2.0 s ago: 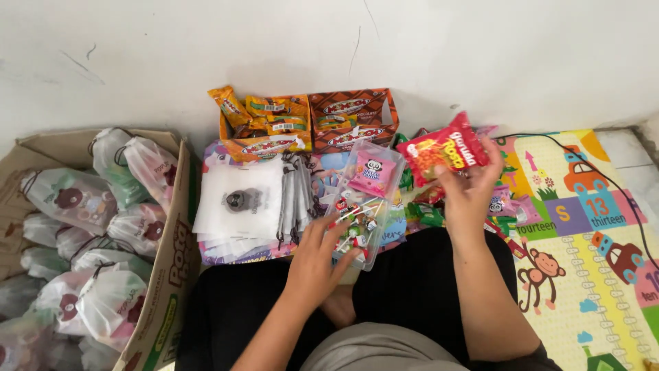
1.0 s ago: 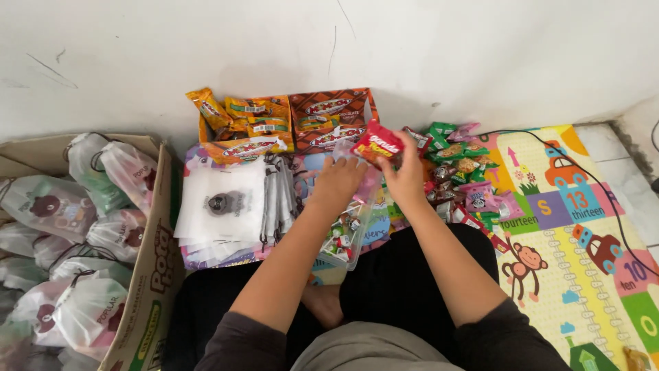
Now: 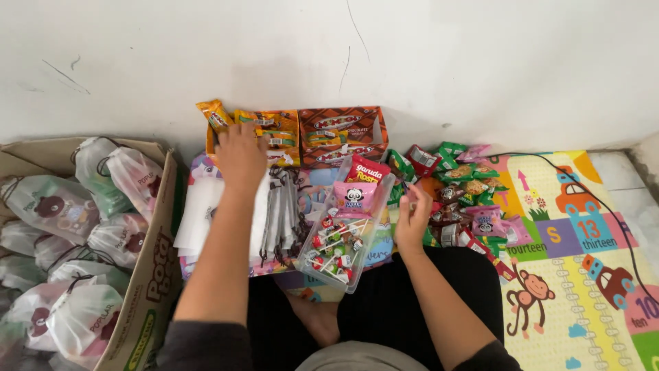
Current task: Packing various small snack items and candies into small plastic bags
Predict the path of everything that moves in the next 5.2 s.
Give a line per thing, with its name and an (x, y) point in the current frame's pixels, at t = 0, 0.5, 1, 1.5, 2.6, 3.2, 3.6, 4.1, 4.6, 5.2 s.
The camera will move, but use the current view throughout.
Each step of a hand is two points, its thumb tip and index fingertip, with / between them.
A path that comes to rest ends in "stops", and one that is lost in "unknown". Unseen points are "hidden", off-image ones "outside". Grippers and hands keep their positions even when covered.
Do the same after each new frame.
yellow Momogi snack packet: (278, 139) (274, 133) (338, 222) (340, 242) (361, 210) (346, 210) (343, 216) (347, 225) stops
frosted drawstring bag with bear print: (211, 214) (211, 214) (211, 214) (211, 214) (211, 214) (211, 214) (223, 221) (298, 245) (328, 283) (327, 271)
left hand: (268, 138)/(254, 128) (271, 142)/(257, 130) (329, 230)/(319, 210) (331, 241)/(330, 239) (319, 265)/(317, 246) (297, 259)/(295, 243) (267, 238)/(258, 220) (335, 283)/(338, 278) (313, 284)/(309, 261) (301, 280)/(274, 231)
right hand: (404, 197)/(408, 185) (411, 195)/(415, 187) (351, 230)/(362, 211) (349, 257)/(353, 248) (373, 212)/(375, 207) (356, 208)/(360, 204) (355, 221)/(356, 209) (334, 256)/(330, 248) (365, 262)/(361, 258) (377, 233)/(375, 232)

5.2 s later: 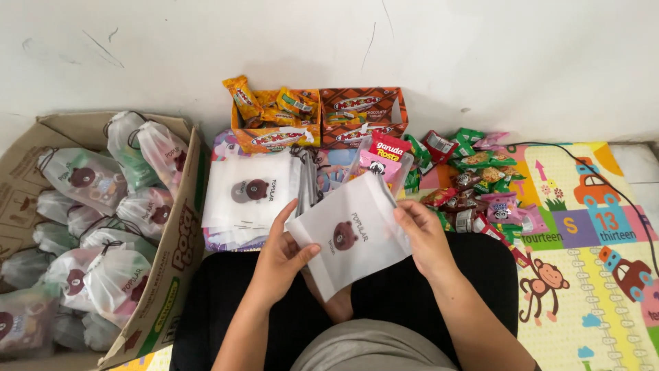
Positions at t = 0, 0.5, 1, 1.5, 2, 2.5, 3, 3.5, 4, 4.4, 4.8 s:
red Garuda Rosta snack packet: (388, 149) (388, 149) (388, 149) (385, 149) (412, 140) (370, 217) (330, 219) (329, 256) (274, 235) (286, 235) (311, 233)
pink Hello Panda packet: (377, 167) (377, 167) (377, 167) (377, 167) (377, 167) (377, 167) (377, 167) (377, 167) (376, 168) (378, 166) (392, 192)
frosted drawstring bag with bear print: (348, 235) (328, 229) (337, 226) (333, 224) (332, 216) (309, 195) (353, 219) (357, 244) (295, 216) (306, 212) (328, 216)
left hand: (319, 249)/(294, 203) (352, 250)/(340, 240) (316, 248)/(320, 237) (324, 241)/(326, 213) (318, 228)/(322, 200) (339, 237)/(342, 194) (392, 275)/(402, 247) (337, 253)/(334, 249) (268, 223)/(272, 224) (292, 237)/(284, 222) (317, 238)/(304, 218)
right hand: (394, 208)/(392, 207) (347, 252)/(359, 249) (374, 222)/(380, 219) (394, 149)/(394, 146) (412, 145)/(430, 135) (382, 230)/(389, 212) (369, 242)/(363, 234) (367, 250)/(352, 237) (378, 173)/(377, 162) (372, 183)/(381, 164) (397, 199)/(397, 179)

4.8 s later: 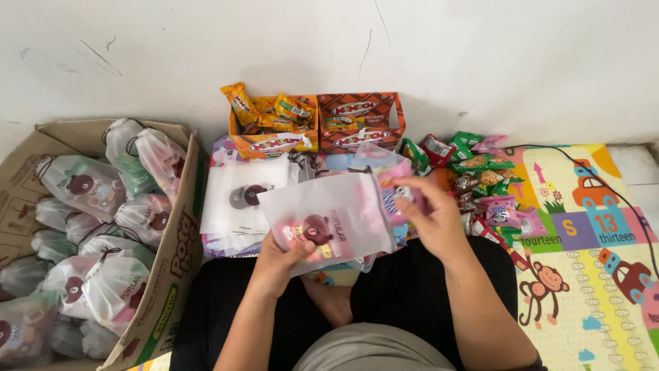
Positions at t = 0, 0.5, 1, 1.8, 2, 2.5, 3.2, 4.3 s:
red Garuda Rosta snack packet: (311, 238) hidden hidden hidden hidden (305, 265) hidden hidden
pink Hello Panda packet: (391, 197) (324, 227) (315, 229) (265, 231) (263, 229) (275, 233) (292, 238) (295, 236)
yellow Momogi snack packet: (371, 195) (371, 195) (371, 195) (371, 195) (363, 184) (377, 173) (387, 229) hidden
frosted drawstring bag with bear print: (327, 222) (343, 232) (340, 237) (303, 218) (297, 230) (305, 263) (321, 234) (323, 231)
left hand: (317, 243)/(304, 223) (352, 268)/(327, 224) (328, 251)/(318, 230) (290, 247)/(283, 227) (257, 243)/(274, 240) (263, 254)/(284, 240) (291, 238)/(295, 240) (313, 239)/(303, 226)
right hand: (397, 204)/(396, 184) (369, 258)/(350, 219) (369, 241)/(354, 226) (393, 196)/(384, 193) (375, 193)/(370, 178) (380, 184)/(383, 164) (414, 219)/(427, 195) (379, 245)/(367, 198)

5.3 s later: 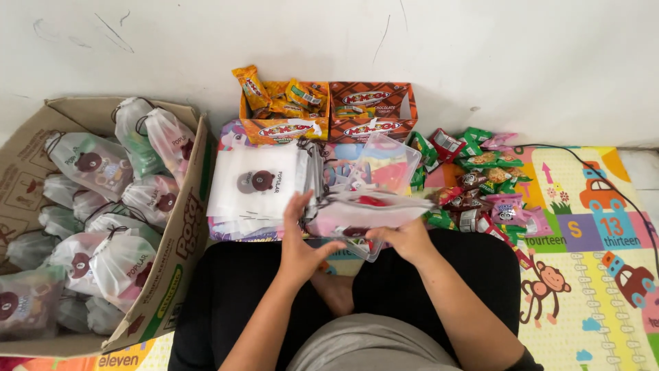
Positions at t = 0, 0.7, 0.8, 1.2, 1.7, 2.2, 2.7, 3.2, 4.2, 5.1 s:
red Garuda Rosta snack packet: (371, 203) (305, 151) (298, 154) (326, 197) (337, 192) (348, 187) (349, 183) (338, 194) hidden hidden
yellow Momogi snack packet: hidden (288, 166) (282, 171) (291, 176) (302, 182) (315, 188) hidden hidden hidden hidden
frosted drawstring bag with bear print: (367, 214) (303, 160) (295, 162) (321, 201) (340, 203) (343, 193) (349, 191) (342, 206) (341, 197) (347, 193)
red lollipop with white stick: hidden (367, 200) (364, 198) (356, 201) (340, 208) hidden hidden hidden hidden hidden
left hand: (349, 246)/(300, 193) (327, 179)/(279, 161) (331, 176)/(277, 160) (290, 185)/(299, 183) (300, 195)/(308, 184) (336, 208)/(305, 172) (344, 215)/(324, 180) (295, 195)/(304, 178) (244, 181)/(259, 179) (352, 223)/(328, 181)
right hand: (363, 232)/(367, 209) (372, 199)/(373, 189) (368, 203)/(368, 192) (362, 208)/(361, 206) (376, 206)/(366, 201) (377, 202)/(379, 192) (383, 186)/(389, 181) (389, 196)/(391, 187) (457, 163)/(459, 156) (382, 176)/(383, 150)

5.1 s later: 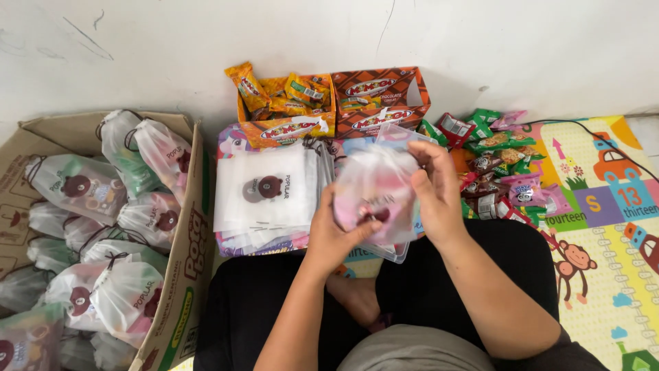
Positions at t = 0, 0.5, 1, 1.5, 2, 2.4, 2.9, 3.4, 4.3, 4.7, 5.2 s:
pink Hello Panda packet: (362, 209) (372, 210) hidden hidden hidden hidden hidden (372, 186) (377, 290) hidden hidden
yellow Momogi snack packet: hidden hidden hidden (411, 215) (401, 198) hidden hidden hidden hidden hidden hidden
frosted drawstring bag with bear print: (375, 194) (374, 199) (352, 186) (391, 191) (372, 188) (365, 204) (371, 203) (402, 178) (389, 278) (394, 277) (404, 278)
left hand: (382, 226)/(349, 182) (347, 200)/(351, 181) (350, 200)/(331, 183) (367, 215)/(342, 173) (387, 238)/(361, 185) (371, 235)/(351, 176) (364, 223)/(361, 187) (402, 247)/(376, 201) (387, 309)/(374, 270) (391, 315)/(379, 258) (381, 310)/(390, 262)
right hand: (418, 171)/(411, 142) (395, 190)/(390, 164) (361, 220)/(382, 173) (412, 187)/(416, 168) (385, 223)/(400, 155) (366, 231)/(390, 165) (395, 194)/(398, 184) (398, 201)/(402, 197) (401, 247)/(397, 231) (399, 273)/(399, 233) (418, 245)/(441, 249)

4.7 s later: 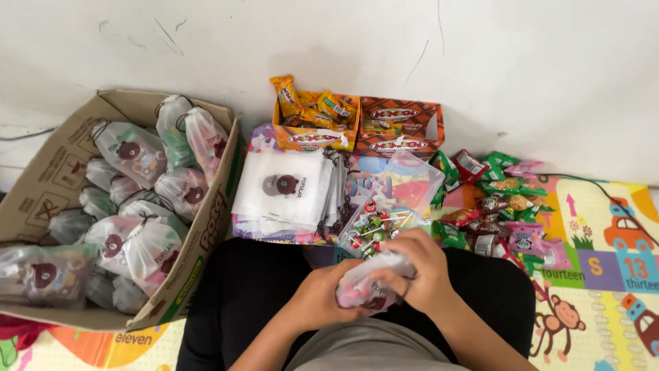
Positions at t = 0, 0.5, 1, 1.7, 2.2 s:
pink Hello Panda packet: hidden hidden hidden (383, 282) (407, 276)
frosted drawstring bag with bear print: (373, 282) (380, 284) (272, 214) (401, 271) (420, 270)
left hand: (364, 315)/(365, 265) (357, 309)/(373, 270) (274, 249)/(255, 204) (392, 295)/(395, 252) (391, 299)/(402, 254)
right hand: (375, 278)/(384, 246) (395, 257)/(415, 266) (407, 252)/(403, 213) (441, 238)/(436, 244) (556, 162)/(536, 184)

